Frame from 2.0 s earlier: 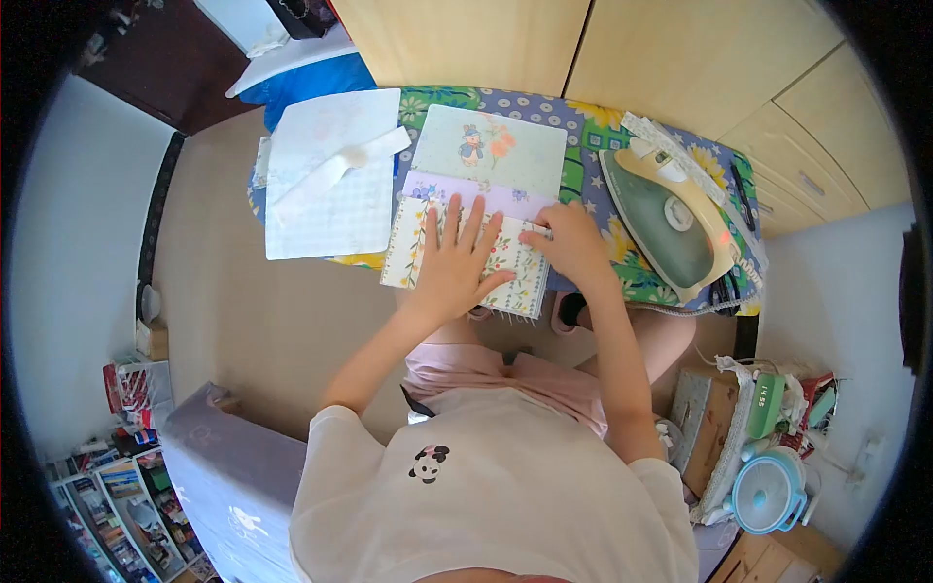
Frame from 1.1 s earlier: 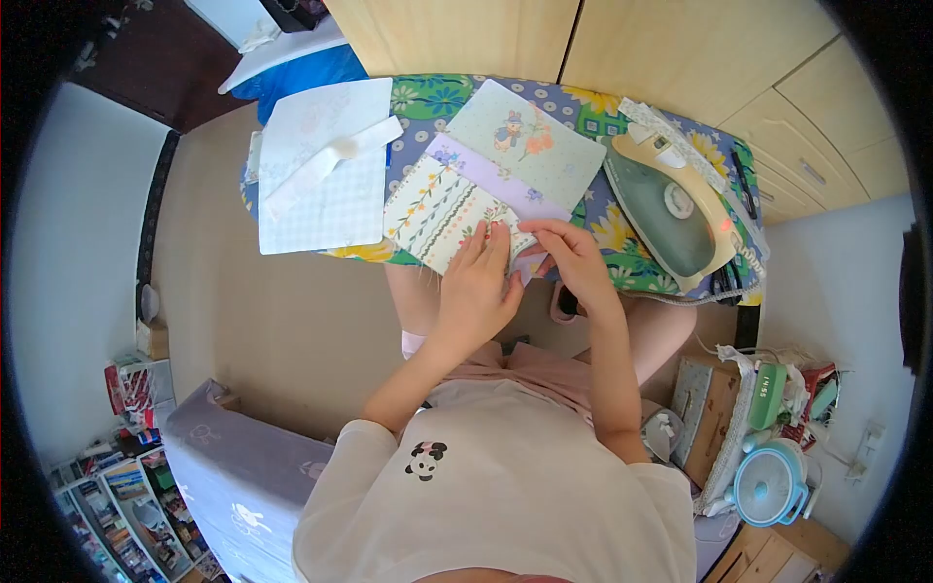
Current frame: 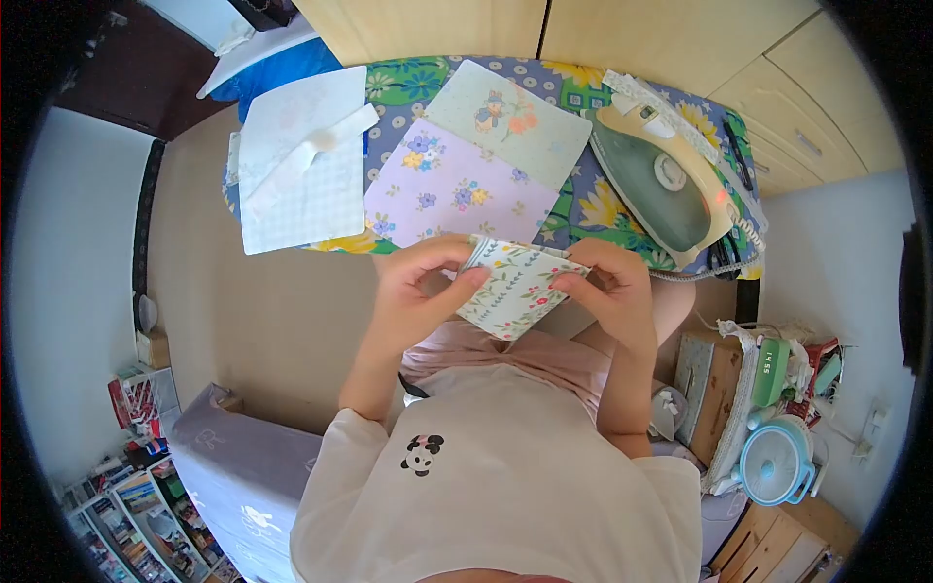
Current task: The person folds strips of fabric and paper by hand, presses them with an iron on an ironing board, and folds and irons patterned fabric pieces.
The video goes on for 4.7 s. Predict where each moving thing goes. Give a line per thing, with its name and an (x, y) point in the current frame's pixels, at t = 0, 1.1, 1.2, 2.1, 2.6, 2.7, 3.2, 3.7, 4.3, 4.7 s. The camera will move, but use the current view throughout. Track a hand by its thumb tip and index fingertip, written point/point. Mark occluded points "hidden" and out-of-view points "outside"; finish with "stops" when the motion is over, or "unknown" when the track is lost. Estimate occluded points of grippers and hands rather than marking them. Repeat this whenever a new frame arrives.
white floral striped fabric: (516, 284) (538, 303) (538, 305) (551, 299) (534, 315) (532, 316) (537, 288) (567, 254) (549, 244) (544, 242)
lilac floral fabric: (455, 194) (455, 194) (455, 194) (455, 194) (455, 194) (455, 194) (455, 194) (452, 208) (423, 173) (416, 172)
pale green gingham fabric with bear print: (507, 124) (507, 124) (507, 124) (507, 124) (507, 124) (507, 124) (507, 124) (508, 123) (424, 90) (420, 89)
left hand: (481, 278)/(491, 264) (507, 276)/(517, 251) (508, 277)/(517, 252) (505, 294)/(522, 277) (494, 267)/(504, 257) (496, 261)/(505, 249) (499, 225)/(504, 217) (509, 188)/(523, 154) (468, 151)/(465, 124) (516, 196)/(517, 200)
right hand: (553, 285)/(560, 273) (576, 278)/(585, 282) (577, 281)/(588, 283) (577, 309)/(597, 301) (590, 293)/(599, 261) (596, 284)/(602, 253) (595, 246)/(581, 243) (611, 222)/(595, 222) (587, 206)/(578, 208) (573, 193)/(562, 201)

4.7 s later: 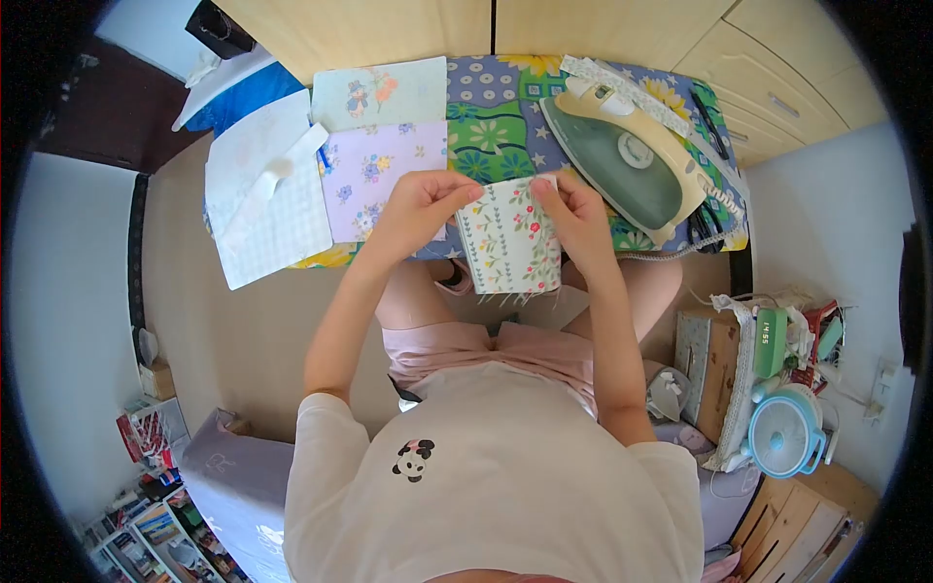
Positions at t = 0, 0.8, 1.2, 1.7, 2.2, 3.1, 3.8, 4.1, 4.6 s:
white floral striped fabric: (510, 236) (494, 190) (493, 191) (493, 187) (508, 185) (508, 179) (510, 178) (510, 176) (495, 171)
cream and green iron: (625, 159) (625, 159) (625, 159) (625, 159) (625, 159) (574, 156) (573, 164) stops
left hand: (476, 193)/(480, 198) (471, 149)/(465, 149) (468, 154)/(468, 148) (490, 192)/(492, 153) (500, 196)/(493, 155) (500, 174)/(487, 129) stops
right hand: (534, 183)/(525, 193) (503, 190)/(498, 169) (505, 197)/(497, 174) (506, 198)/(500, 165) (581, 146)/(590, 104) (540, 111)/(564, 97) (542, 117)/(576, 107) (612, 75)/(613, 63) unknown

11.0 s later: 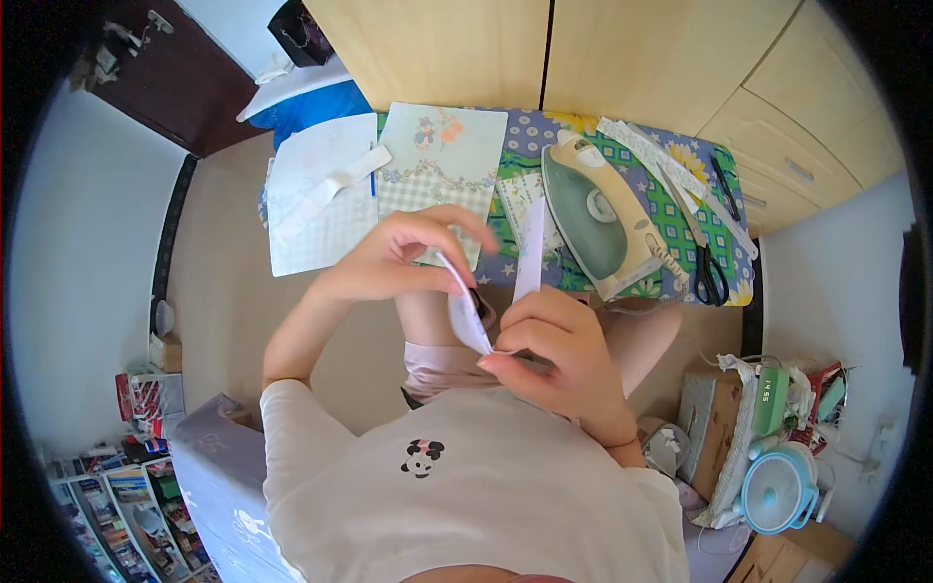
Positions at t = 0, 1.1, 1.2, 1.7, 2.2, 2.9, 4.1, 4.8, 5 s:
lilac floral fabric: (493, 324) (533, 305) (536, 302) (540, 303) (525, 310) (522, 310) (499, 299) (487, 313) (483, 315)
left hand: (457, 293)/(464, 284) (526, 269)/(535, 256) (527, 272)/(538, 257) (524, 270)/(542, 253) (503, 251)/(518, 253) (493, 257)/(504, 248) (469, 289)/(478, 251) (464, 315)/(480, 281) (460, 314)/(472, 280)
right hand: (482, 365)/(507, 350) (585, 320)/(602, 323) (587, 320)/(605, 324) (588, 321)/(606, 328) (587, 320)/(604, 311) (584, 290)/(577, 288) (554, 258)/(539, 257) (544, 272)/(533, 280) (537, 270)/(529, 285)

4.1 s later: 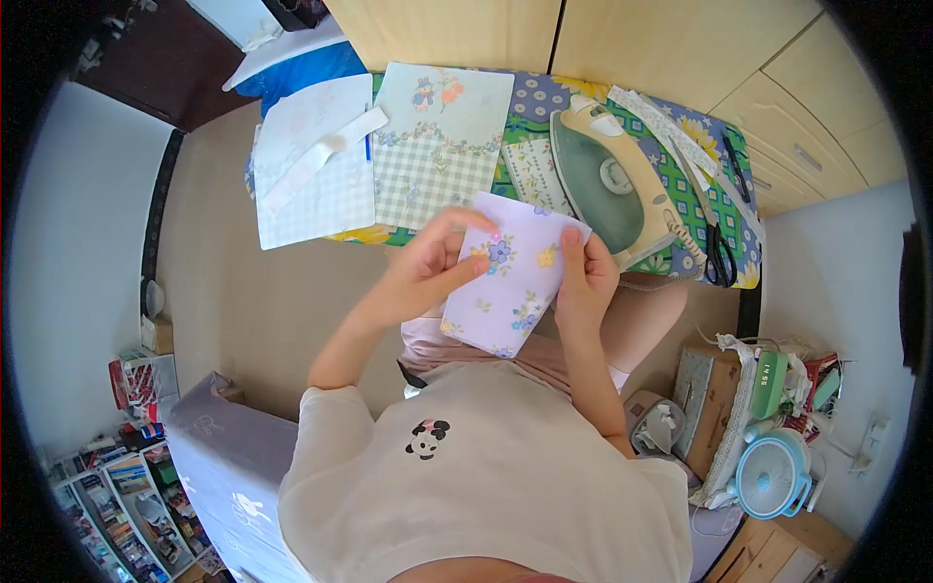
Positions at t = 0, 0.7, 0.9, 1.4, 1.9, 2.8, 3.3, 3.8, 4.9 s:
lilac floral fabric: (509, 273) (495, 287) (491, 289) (482, 285) (484, 294) (500, 235) (511, 215) stops
left hand: (477, 262)/(488, 221) (471, 290)/(490, 253) (467, 289)/(482, 252) (468, 267)/(478, 237) (467, 266)/(475, 230) (477, 186)/(496, 167) (493, 182)/(505, 156) (487, 181)/(499, 154) (542, 227)/(534, 179)
right hand: (569, 230)/(551, 228) (559, 245)/(546, 253) (552, 243)/(541, 258) (535, 248)/(526, 259) (524, 249)/(516, 260) (531, 242)/(523, 255) (537, 238)/(538, 246) (536, 249)/(543, 235) (626, 159)/(639, 117)

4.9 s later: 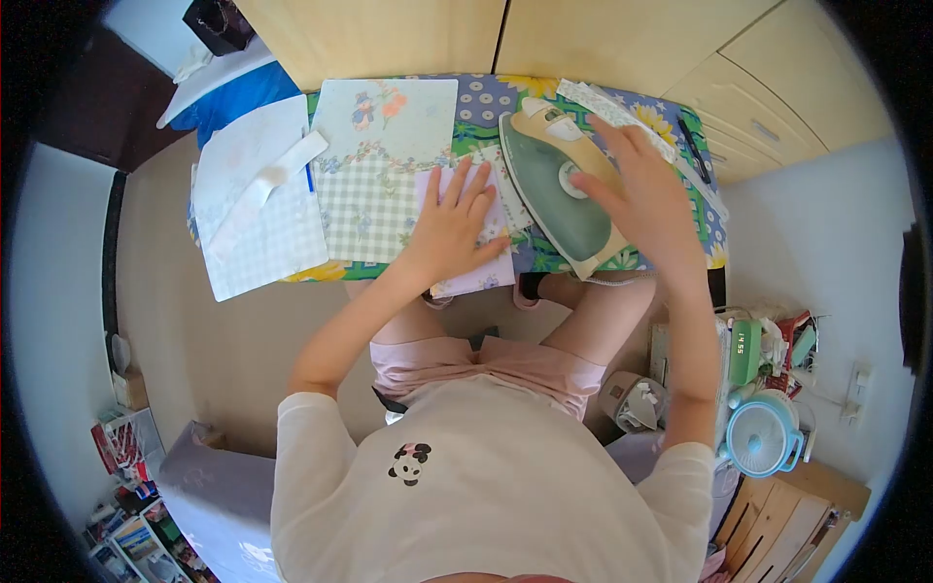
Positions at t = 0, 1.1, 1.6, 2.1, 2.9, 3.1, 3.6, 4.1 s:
white floral striped fabric: (507, 197) (507, 197) (507, 197) (507, 197) (531, 195) (529, 196) (483, 90) (422, 235)
lilac floral fabric: (466, 233) (465, 230) (471, 231) (468, 224) (475, 224) (469, 229) (502, 226) (480, 263)
cream and green iron: (564, 185) (562, 187) (588, 194) (622, 202) stops
left hand: (502, 240)/(489, 190) (502, 238)/(485, 189) (504, 238)/(484, 193) (476, 294)/(483, 232) (469, 282)/(498, 241) (466, 287)/(493, 247) (525, 289)/(542, 255) (398, 221)/(406, 192)
right hand: (590, 166)/(602, 120) (555, 164)/(560, 111) (582, 165)/(591, 120) (621, 175)/(632, 131) (535, 187)/(517, 162) (505, 157)/(495, 146) (528, 85)/(526, 72) (451, 178)/(461, 155)

